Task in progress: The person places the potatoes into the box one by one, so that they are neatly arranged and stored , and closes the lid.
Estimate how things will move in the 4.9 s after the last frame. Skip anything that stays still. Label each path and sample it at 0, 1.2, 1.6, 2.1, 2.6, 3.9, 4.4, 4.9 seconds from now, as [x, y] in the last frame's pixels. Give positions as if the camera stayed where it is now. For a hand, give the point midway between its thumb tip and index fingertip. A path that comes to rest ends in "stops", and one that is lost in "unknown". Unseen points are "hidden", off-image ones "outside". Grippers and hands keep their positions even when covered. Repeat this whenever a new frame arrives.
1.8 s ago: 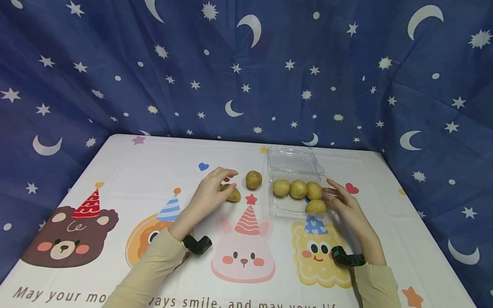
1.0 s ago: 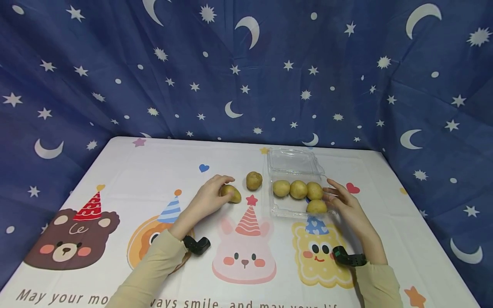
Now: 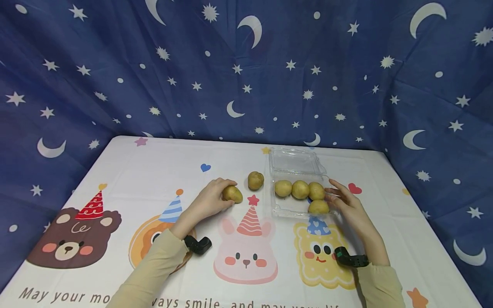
oblong yellow potato: [233, 194] [232, 195] [234, 195] [237, 195] [244, 194] [261, 190] [272, 190] [283, 190]
left hand: [234, 194] [233, 195] [235, 194] [238, 195] [245, 194] [261, 190] [272, 190] [284, 191]

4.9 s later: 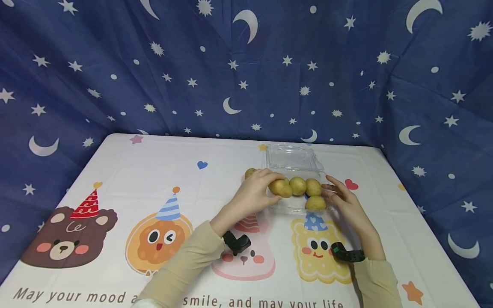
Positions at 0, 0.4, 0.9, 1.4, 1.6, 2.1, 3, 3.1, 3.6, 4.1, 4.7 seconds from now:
oblong yellow potato: [280, 187] [290, 188] [300, 189] [310, 191] [310, 192] [306, 196] [302, 199] stops
left hand: [281, 188] [290, 188] [300, 189] [311, 191] [311, 192] [307, 195] [303, 200] [302, 199] [302, 197] [303, 196] [299, 187]

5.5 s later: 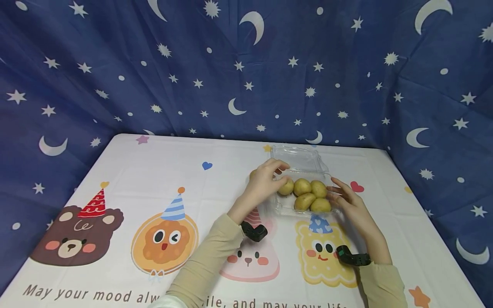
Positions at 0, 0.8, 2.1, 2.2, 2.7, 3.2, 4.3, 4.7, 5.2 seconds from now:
left hand: [288, 172] [275, 166] [264, 170] [265, 171] [265, 176] stops

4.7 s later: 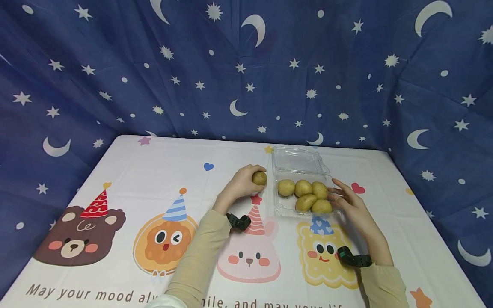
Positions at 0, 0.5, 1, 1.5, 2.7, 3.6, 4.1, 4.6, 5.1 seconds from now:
round brownish potato: [260, 179] [259, 177] [260, 175] [261, 173] [266, 178] [275, 187] [281, 194] [286, 200] [288, 201]
left hand: [264, 179] [264, 178] [265, 176] [266, 174] [273, 178] [281, 188] [287, 194] [292, 200] [294, 201]

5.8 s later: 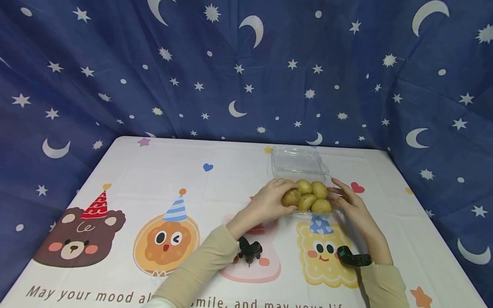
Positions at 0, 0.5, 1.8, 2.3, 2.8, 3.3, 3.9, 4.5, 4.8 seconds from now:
left hand: [296, 197] [298, 196] [293, 199] [292, 196] [294, 191] [291, 186] [276, 171] [270, 165] [270, 165]
right hand: [331, 187] [332, 187] [331, 187] [332, 187] [332, 186] [333, 185] [341, 180] [333, 168] [329, 165]

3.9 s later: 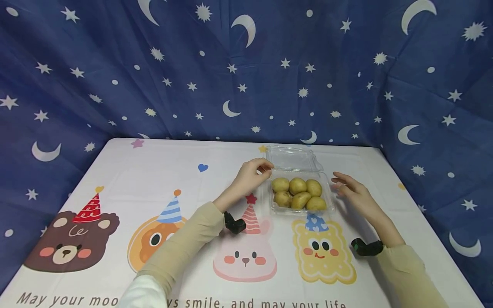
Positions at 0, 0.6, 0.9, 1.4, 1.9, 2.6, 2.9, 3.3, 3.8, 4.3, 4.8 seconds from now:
clear plastic box's hinged lid: [291, 157] [291, 157] [291, 157] [291, 157] [291, 157] [292, 154] [294, 150] [296, 148] [301, 146] [304, 151] [304, 163]
left hand: [271, 170] [265, 165] [265, 164] [267, 163] [268, 161] [269, 158] [269, 156] [269, 154] [271, 150] [273, 153] [275, 160]
right hand: [335, 178] [327, 166] [323, 163] [318, 165] [318, 163] [318, 161] [320, 158] [323, 152] [323, 149] [327, 153] [333, 164]

